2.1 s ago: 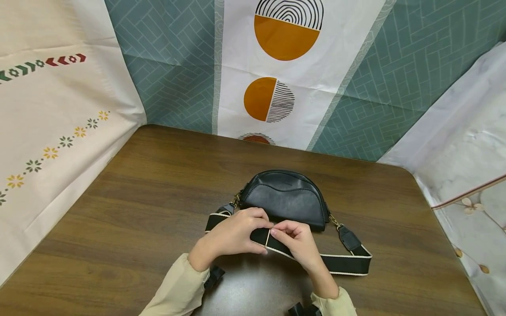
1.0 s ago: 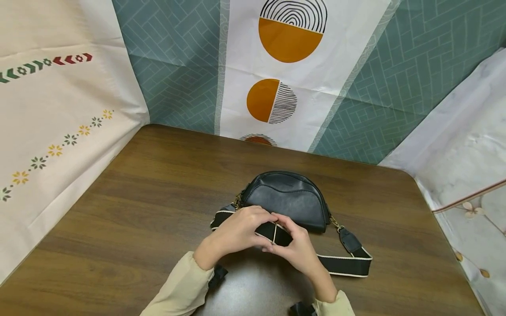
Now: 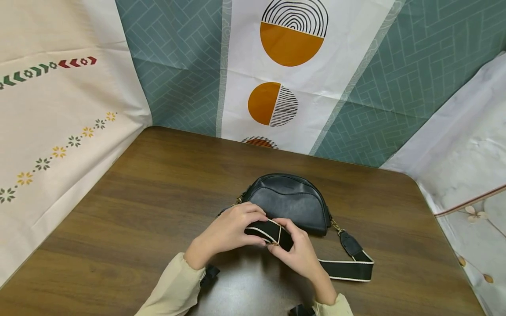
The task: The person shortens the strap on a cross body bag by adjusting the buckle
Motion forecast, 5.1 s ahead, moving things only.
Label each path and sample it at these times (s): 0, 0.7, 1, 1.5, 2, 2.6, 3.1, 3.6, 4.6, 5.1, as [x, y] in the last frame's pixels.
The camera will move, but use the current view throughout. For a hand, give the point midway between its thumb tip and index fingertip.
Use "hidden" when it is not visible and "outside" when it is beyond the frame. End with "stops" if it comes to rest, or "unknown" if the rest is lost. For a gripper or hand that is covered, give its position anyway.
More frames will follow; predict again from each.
left hand: [263, 234] [236, 223] [228, 225] [225, 228] [229, 231] [231, 233] [224, 232] [213, 228] [251, 237] [264, 233]
right hand: [268, 235] [270, 236] [272, 237] [274, 235] [276, 233] [280, 233] [285, 232] [296, 230] [290, 230] [287, 228]

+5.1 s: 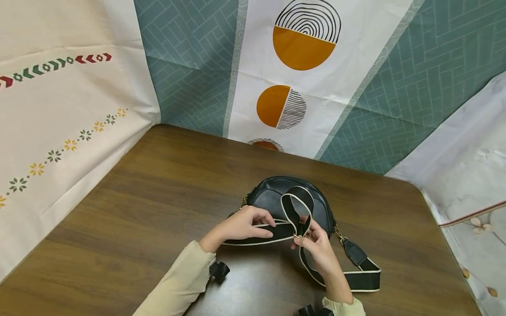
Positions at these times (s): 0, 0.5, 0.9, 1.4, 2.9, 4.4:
left hand: [271, 233] [275, 231] [268, 230] [260, 230] [215, 219] [213, 208]
right hand: [293, 229] [289, 233] [293, 232] [293, 237] [306, 243] [311, 238]

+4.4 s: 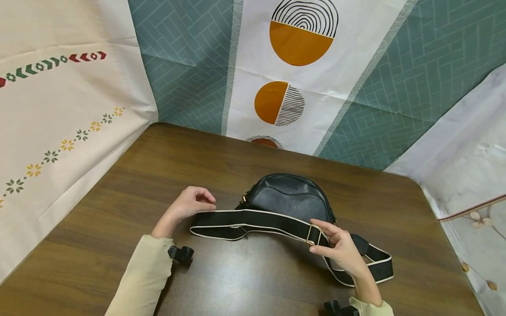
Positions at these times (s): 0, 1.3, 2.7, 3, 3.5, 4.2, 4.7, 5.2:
left hand: [211, 207] [252, 217] [291, 237] [289, 236] [287, 235] [289, 239] [288, 239] [285, 235]
right hand: [310, 236] [295, 239] [291, 239] [295, 240] [297, 237] [291, 235] [289, 234] [295, 235]

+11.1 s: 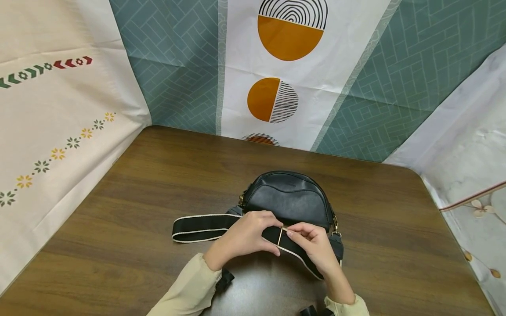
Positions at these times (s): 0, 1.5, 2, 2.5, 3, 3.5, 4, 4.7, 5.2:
right hand: [286, 233] [286, 235] [294, 238] [289, 236] [288, 237] [298, 244] [292, 243] [294, 243] [301, 242]

